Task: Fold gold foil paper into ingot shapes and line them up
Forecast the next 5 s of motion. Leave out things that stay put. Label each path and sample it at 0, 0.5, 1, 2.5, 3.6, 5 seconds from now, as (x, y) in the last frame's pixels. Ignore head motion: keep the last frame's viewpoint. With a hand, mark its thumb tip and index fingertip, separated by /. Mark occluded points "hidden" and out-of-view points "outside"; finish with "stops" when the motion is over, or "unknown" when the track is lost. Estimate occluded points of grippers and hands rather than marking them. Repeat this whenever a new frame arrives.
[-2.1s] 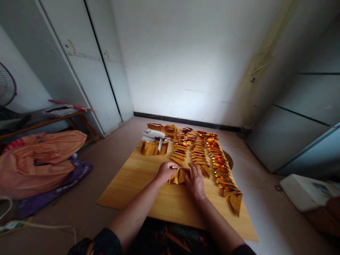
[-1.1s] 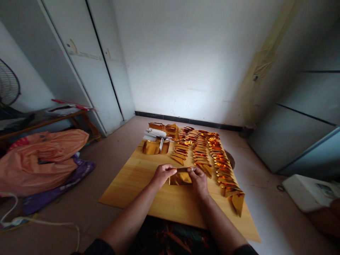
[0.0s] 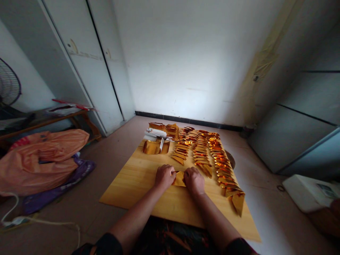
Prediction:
left hand: (173, 172)/(173, 174) (175, 172)/(176, 175) (174, 181)/(177, 176) (171, 185)/(177, 175) (173, 169)/(172, 173) (174, 171)/(175, 173)
right hand: (186, 172)/(185, 175) (185, 175)/(184, 175) (182, 182)/(184, 177) (188, 180)/(184, 177) (188, 173)/(187, 168) (186, 175)/(184, 177)

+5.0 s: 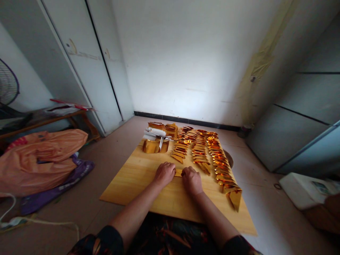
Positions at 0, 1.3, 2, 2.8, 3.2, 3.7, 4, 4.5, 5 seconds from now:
left hand: (173, 170)/(174, 171) (170, 173)/(174, 171) (166, 173)/(173, 169) (170, 176)/(175, 172) stops
right hand: (185, 173)/(183, 175) (188, 175)/(183, 175) (188, 174)/(184, 175) (189, 179)/(186, 172) stops

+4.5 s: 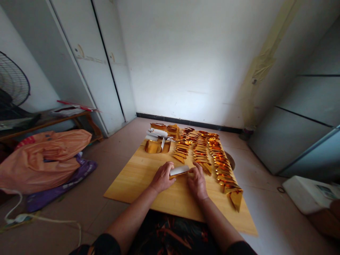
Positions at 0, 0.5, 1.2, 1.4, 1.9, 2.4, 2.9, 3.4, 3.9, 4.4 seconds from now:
left hand: (173, 179)/(174, 170) (173, 178)/(175, 169) (173, 179)/(176, 167) (172, 179)/(177, 168) (170, 174)/(176, 167) (167, 171)/(171, 174) (171, 179)/(174, 178) (172, 174)/(175, 175) stops
right hand: (192, 178)/(189, 174) (191, 178)/(187, 171) (191, 179)/(185, 172) (190, 177)/(184, 174) (186, 178)/(183, 179) (184, 177)/(182, 179) (184, 178)/(183, 180) (186, 174)/(183, 172) (186, 174)/(184, 173) (186, 174)/(184, 174)

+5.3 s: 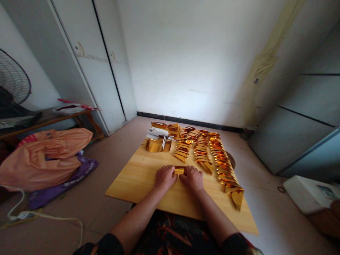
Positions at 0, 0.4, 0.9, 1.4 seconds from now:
right hand: (183, 175)/(186, 175) (188, 175)/(185, 174) stops

